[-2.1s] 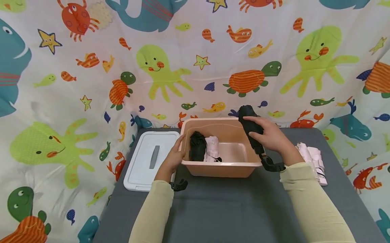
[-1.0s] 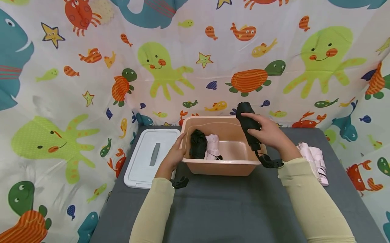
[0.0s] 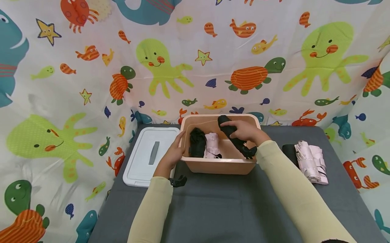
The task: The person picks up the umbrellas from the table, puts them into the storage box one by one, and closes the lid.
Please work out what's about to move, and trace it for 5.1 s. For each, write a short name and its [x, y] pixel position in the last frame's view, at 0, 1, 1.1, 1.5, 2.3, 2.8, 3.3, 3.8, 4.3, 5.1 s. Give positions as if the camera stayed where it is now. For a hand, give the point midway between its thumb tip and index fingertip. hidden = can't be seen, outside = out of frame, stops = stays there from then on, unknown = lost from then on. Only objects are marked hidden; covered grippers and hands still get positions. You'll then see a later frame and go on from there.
black folded umbrella: [234, 135] [229, 144] [229, 144] [227, 146] [223, 147] stops
right hand: [227, 131] [225, 142] [225, 142] [223, 143] [222, 142] [226, 141] [233, 137] [244, 136] [256, 136] [279, 142]

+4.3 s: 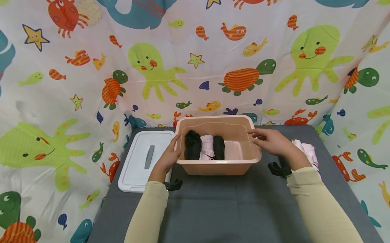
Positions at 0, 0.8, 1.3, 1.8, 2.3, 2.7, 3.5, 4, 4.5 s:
pink folded umbrella: [300, 155] [300, 155] [300, 155] [300, 160] [300, 159] [300, 159] [298, 156] [291, 148] [282, 139]
right hand: [250, 136] [273, 142] [285, 149] [290, 156] [290, 157] [290, 158] [289, 153] [282, 146] [273, 138]

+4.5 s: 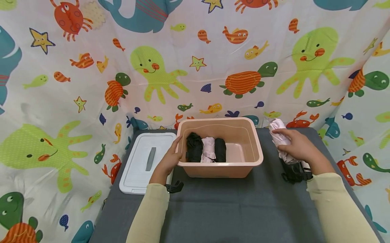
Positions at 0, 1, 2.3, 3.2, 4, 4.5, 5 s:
pink folded umbrella: [284, 141] [263, 131] [235, 138] [231, 145] [230, 151] [236, 152] [236, 152]
right hand: [275, 140] [255, 131] [228, 139] [226, 147] [227, 146] [229, 141] [231, 139]

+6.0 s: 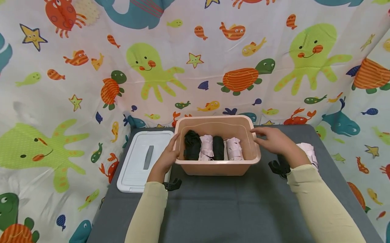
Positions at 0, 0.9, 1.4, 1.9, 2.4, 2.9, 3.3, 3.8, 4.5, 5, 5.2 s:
black folded umbrella: [285, 163] [285, 163] [285, 163] [288, 161] [287, 160] [286, 160] [287, 161] [288, 164] [282, 160] [278, 154] [277, 152]
right hand: [252, 135] [270, 146] [278, 152] [282, 158] [280, 159] [280, 157] [281, 160] [281, 160] [275, 153] [273, 146] [271, 143]

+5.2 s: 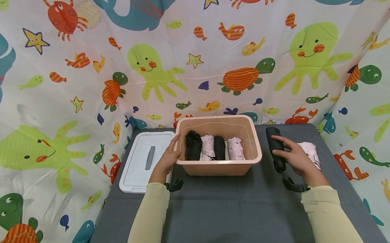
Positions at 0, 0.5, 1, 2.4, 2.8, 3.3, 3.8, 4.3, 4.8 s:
black folded umbrella: [277, 150] [271, 143] [263, 138] [236, 136] [235, 138] [232, 140] [230, 142] [226, 146] [226, 146]
right hand: [272, 142] [268, 135] [260, 131] [230, 133] [228, 135] [226, 138] [225, 139] [227, 135] [228, 134]

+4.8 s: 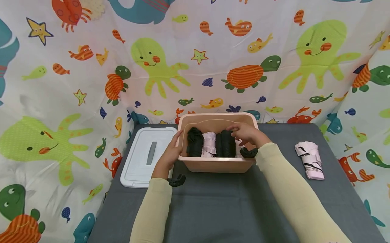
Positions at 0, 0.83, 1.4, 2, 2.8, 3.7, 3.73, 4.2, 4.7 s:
right hand: [231, 132] [235, 132] [248, 131] [265, 133] [281, 138] [293, 145] [294, 146] [298, 150] [311, 151]

